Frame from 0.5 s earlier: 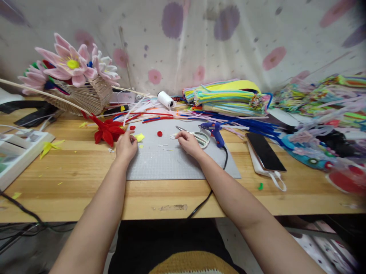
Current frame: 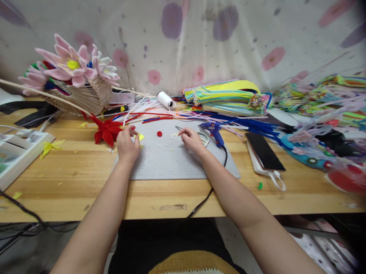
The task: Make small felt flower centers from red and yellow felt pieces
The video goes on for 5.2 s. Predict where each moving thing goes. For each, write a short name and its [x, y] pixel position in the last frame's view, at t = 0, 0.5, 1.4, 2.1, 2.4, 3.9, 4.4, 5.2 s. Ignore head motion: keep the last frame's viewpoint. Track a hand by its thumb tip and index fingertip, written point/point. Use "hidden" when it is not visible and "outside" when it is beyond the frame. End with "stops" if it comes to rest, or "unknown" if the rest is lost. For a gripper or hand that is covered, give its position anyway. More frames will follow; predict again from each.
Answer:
small yellow felt strip: [147, 137] [161, 141] stops
left hand: [137, 137]/[135, 126] [155, 141]/[160, 132] [159, 143]/[159, 136] [148, 139]/[148, 134] [151, 139]/[150, 134] [159, 143]/[156, 135] [159, 144]/[153, 134] [162, 142]/[152, 133]
right hand: [183, 136]/[179, 135] [214, 148]/[214, 150] [165, 146]/[165, 134] [168, 144]/[167, 138] [167, 143]/[167, 137] [164, 143]/[166, 136] [166, 143]/[168, 135] [166, 140]/[169, 134]

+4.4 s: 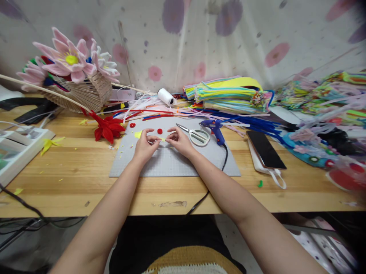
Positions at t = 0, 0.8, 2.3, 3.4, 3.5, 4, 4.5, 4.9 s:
blue hot glue gun: [214, 127] [214, 127] [214, 127] [214, 127] [214, 127] [214, 127] [214, 127] [218, 119]
left hand: [160, 141]/[154, 131] [162, 140]/[152, 131] [160, 136]/[149, 133] [160, 136]/[159, 135] [161, 136]/[159, 135] [158, 134]/[156, 135] [157, 136]/[156, 137] [160, 138]/[159, 140]
right hand: [166, 140]/[168, 132] [166, 138]/[169, 132] [164, 139]/[166, 133] [162, 138]/[162, 133] [163, 138]/[162, 133] [178, 133]/[175, 130] unknown

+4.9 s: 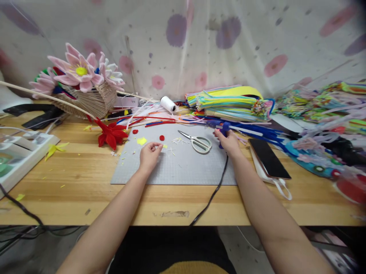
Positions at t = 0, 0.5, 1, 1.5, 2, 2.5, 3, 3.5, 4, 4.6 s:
blue hot glue gun: [220, 127] [188, 139] [185, 140] [185, 140] [189, 139] [216, 133] stops
thin white flower stamen: [162, 145] [162, 143] [161, 143] [162, 143] [161, 143] [157, 141] [153, 139] [146, 138] [158, 142] [160, 143]
left hand: [162, 144]/[161, 146] [160, 144]/[160, 145] [160, 143]/[160, 145] [161, 143]/[160, 145] [160, 143]/[160, 144] [157, 141]/[156, 143] [152, 140]/[152, 141] [145, 138]/[144, 139] [158, 142]/[157, 143] [160, 143]/[158, 143]
right hand: [214, 130]/[214, 133] [182, 143]/[186, 152] [180, 144]/[186, 153] [180, 144]/[185, 152] [185, 142]/[189, 148] [210, 135]/[214, 135] [196, 144]/[199, 146] [162, 144]/[163, 143] [167, 147]/[167, 141] [164, 146]/[165, 139]

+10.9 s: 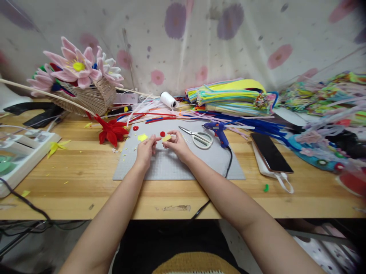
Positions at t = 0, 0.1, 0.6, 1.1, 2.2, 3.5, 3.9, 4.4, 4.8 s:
left hand: [157, 134]/[161, 139] [162, 138]/[162, 140] [163, 139]/[162, 141] [154, 131]/[162, 141] [164, 138]/[162, 141] stops
right hand: [162, 143]/[168, 135] [162, 144]/[167, 136] [164, 141]/[169, 134] [165, 138]/[172, 133] [165, 139]/[170, 133] [166, 136]/[171, 132] [165, 136]/[171, 132] [164, 138]/[170, 133] [161, 145]/[166, 135]

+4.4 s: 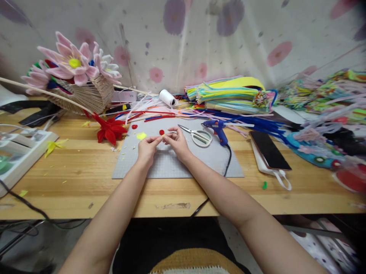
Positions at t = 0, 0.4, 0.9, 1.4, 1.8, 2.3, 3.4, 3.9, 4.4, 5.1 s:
blue hot glue gun: [217, 128] [217, 128] [217, 128] [217, 128] [217, 128] [217, 128] [217, 128] [217, 128] [215, 128] [191, 134]
right hand: [163, 136]/[169, 131] [161, 143]/[166, 134] [163, 142]/[165, 134] [163, 139]/[168, 132] [167, 140]/[168, 133] [161, 142]/[166, 134] [169, 133]/[174, 129] [206, 137]/[206, 138] [212, 131]/[217, 131] [186, 140]/[189, 147]

